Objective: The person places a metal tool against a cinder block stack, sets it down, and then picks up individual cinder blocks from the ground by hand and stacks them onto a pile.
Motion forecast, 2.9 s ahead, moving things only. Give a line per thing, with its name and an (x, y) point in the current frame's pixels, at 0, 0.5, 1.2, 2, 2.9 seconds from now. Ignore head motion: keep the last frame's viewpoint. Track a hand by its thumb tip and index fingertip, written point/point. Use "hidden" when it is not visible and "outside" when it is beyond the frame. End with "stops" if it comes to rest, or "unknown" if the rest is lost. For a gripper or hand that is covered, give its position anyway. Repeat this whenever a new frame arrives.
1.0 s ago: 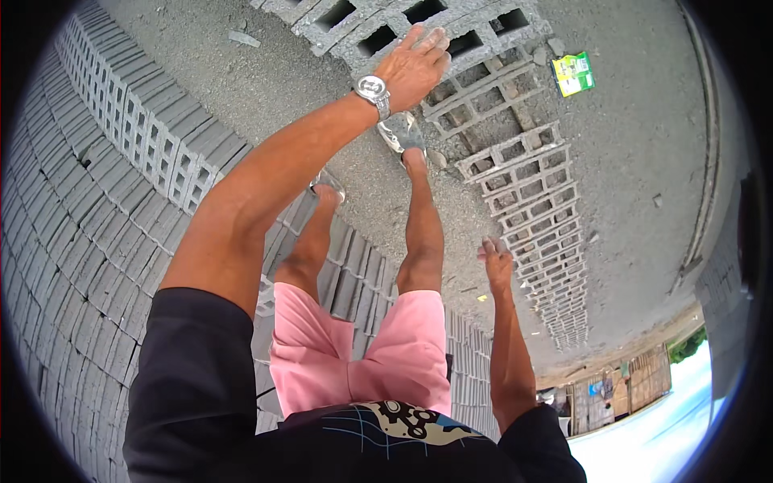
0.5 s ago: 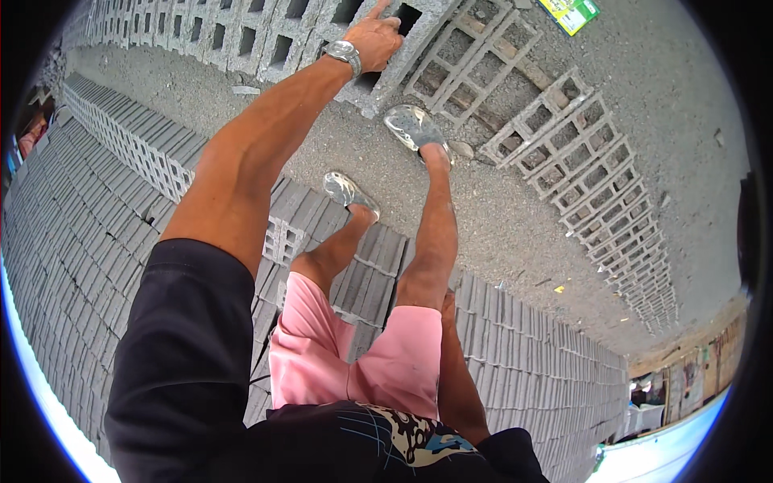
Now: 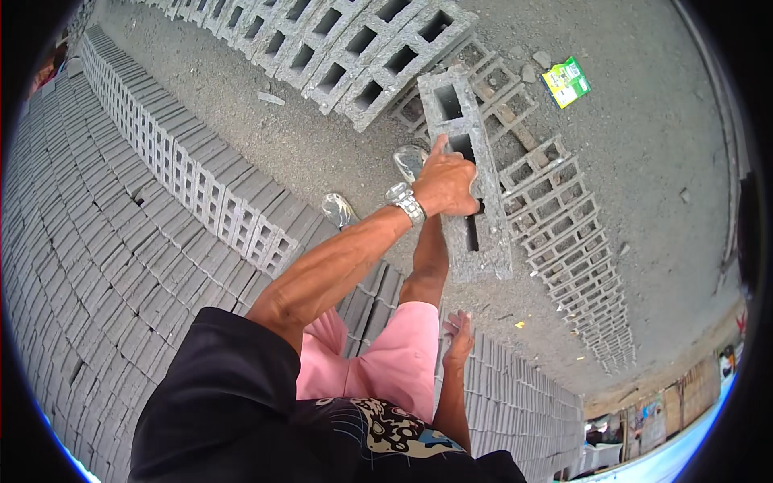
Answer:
gray three-hole cinder block: (466, 173) (354, 215) (255, 286) (256, 281) hidden
left hand: (464, 205)/(454, 188) (374, 233)/(366, 230) (263, 277)/(264, 282) (269, 283)/(265, 288) (379, 93)/(395, 72)
right hand: (466, 315)/(457, 311) (428, 286)/(461, 247) (264, 277)/(282, 255) (272, 279)/(292, 256) (443, 247)/(446, 248)

